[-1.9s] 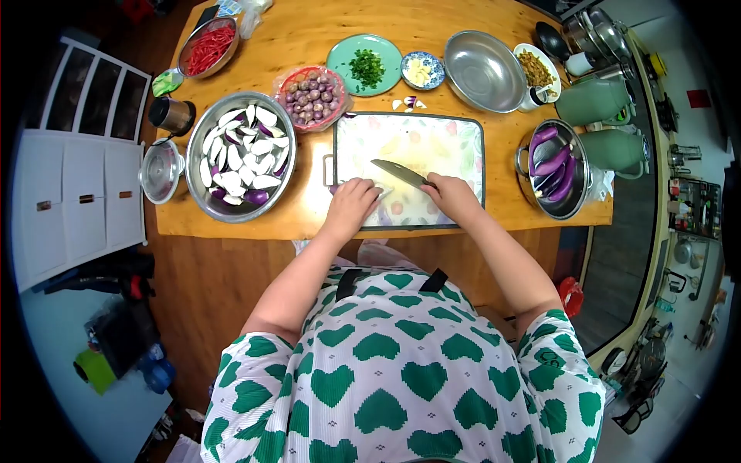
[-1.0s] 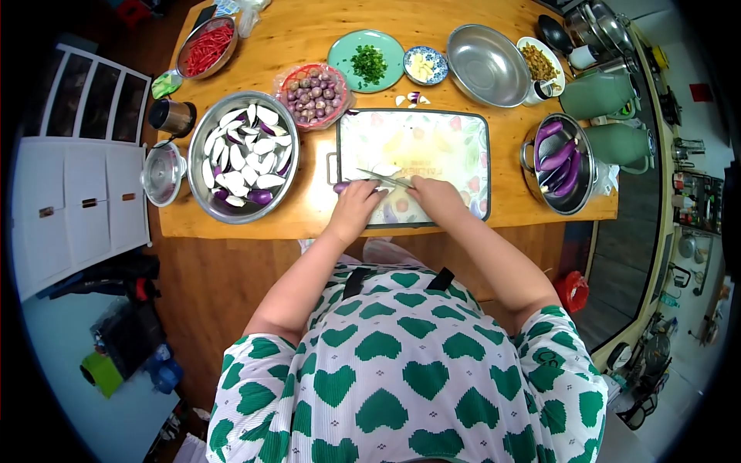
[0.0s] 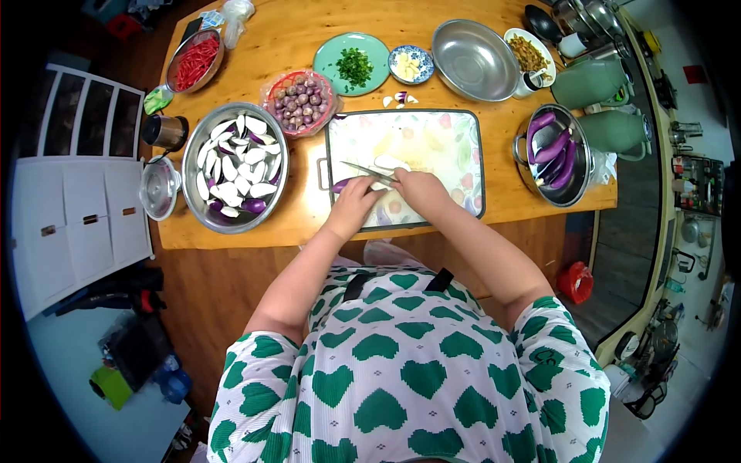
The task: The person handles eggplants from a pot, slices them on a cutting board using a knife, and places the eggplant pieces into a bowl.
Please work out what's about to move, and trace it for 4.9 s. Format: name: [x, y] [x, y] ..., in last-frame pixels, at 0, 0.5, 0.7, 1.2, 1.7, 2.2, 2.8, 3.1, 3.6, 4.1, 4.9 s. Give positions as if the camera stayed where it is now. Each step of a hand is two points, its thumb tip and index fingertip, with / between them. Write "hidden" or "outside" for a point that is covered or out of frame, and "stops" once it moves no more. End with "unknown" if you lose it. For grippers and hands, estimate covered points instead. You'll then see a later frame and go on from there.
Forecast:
kitchen cleaver: [376, 175] [398, 180] [403, 186] [377, 169] [396, 177] [380, 173] [390, 167] [399, 179] [381, 170] [399, 176] [394, 163]
left hand: [374, 202]/[383, 192] [369, 193]/[376, 182] [369, 195]/[376, 184] [369, 197]/[370, 184] [375, 190]/[376, 177] [374, 190]/[375, 183] [375, 188]/[374, 178] [374, 189]/[373, 179] [367, 198]/[373, 188] [369, 191]/[379, 179] [369, 191]/[374, 181]
right hand: [393, 186]/[402, 183] [420, 192]/[428, 190] [424, 199]/[434, 197] [396, 181]/[405, 180] [419, 190]/[429, 188] [399, 186]/[407, 184] [412, 183]/[421, 181] [420, 193]/[429, 189] [401, 184]/[409, 180] [422, 191]/[430, 187] [414, 180]/[422, 177]

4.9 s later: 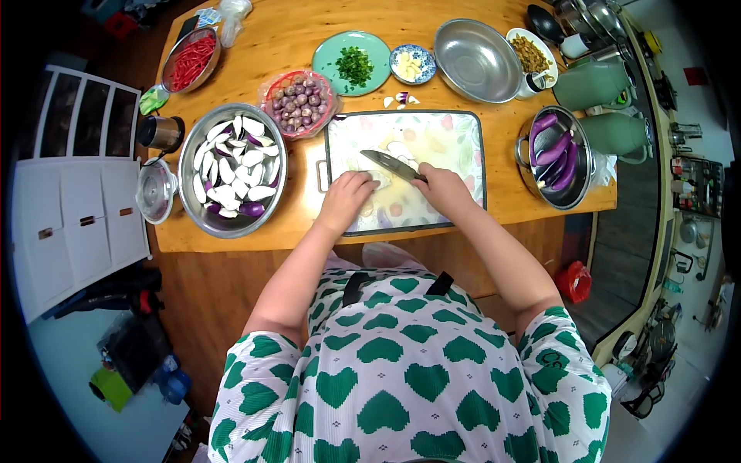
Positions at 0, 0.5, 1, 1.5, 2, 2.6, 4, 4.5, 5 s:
kitchen cleaver: [395, 166] [386, 173] [396, 165] [392, 178] [391, 176] [398, 183] [363, 174] [386, 173] [366, 172]
right hand: [415, 184]/[424, 181] [407, 188]/[414, 184] [415, 182]/[423, 179] [416, 193]/[424, 191] [413, 188]/[421, 184] [424, 196]/[431, 191] [386, 187]/[392, 181] [412, 189]/[420, 185] [393, 185]/[398, 180]

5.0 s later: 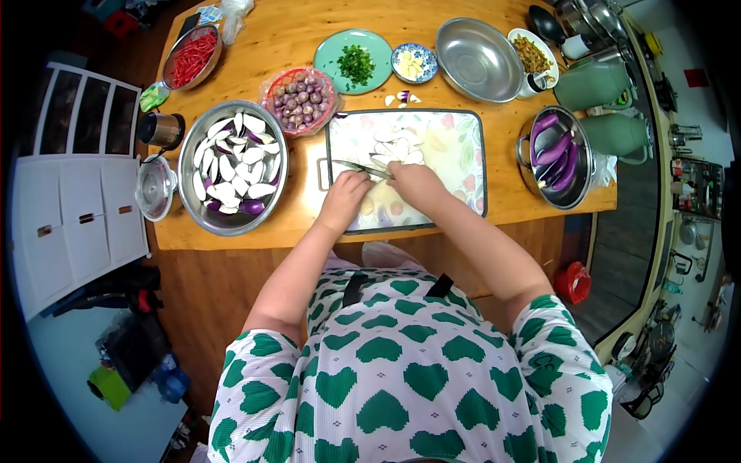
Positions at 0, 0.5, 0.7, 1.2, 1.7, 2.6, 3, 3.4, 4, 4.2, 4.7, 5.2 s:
kitchen cleaver: [367, 170] [393, 167] [394, 177] [364, 172] [387, 172] [384, 170] [386, 181] [371, 165] [432, 153] [418, 160] [362, 164] [251, 148]
eggplant being sliced: [369, 176] [372, 173] [369, 176] [367, 179] [366, 172] [370, 176] [367, 177] [391, 153] [408, 151] [400, 151] [338, 155] [225, 174]
left hand: [366, 193]/[371, 182] [369, 189]/[372, 178] [369, 190]/[371, 179] [366, 196]/[369, 186] [363, 188]/[369, 178] [367, 191]/[371, 183] [367, 192]/[371, 185] [363, 186]/[365, 182] [427, 164]/[405, 128] [418, 163]/[408, 138] [348, 162]/[343, 146] [233, 204]/[216, 169]
right hand: [394, 183]/[399, 178] [416, 184]/[424, 178] [420, 192]/[428, 187] [385, 185]/[392, 181] [413, 189]/[420, 184] [408, 186]/[417, 181] [406, 197]/[414, 192] [387, 181]/[398, 179] [435, 167]/[438, 176] [417, 178]/[420, 183] [353, 185]/[357, 193] [261, 170]/[271, 156]

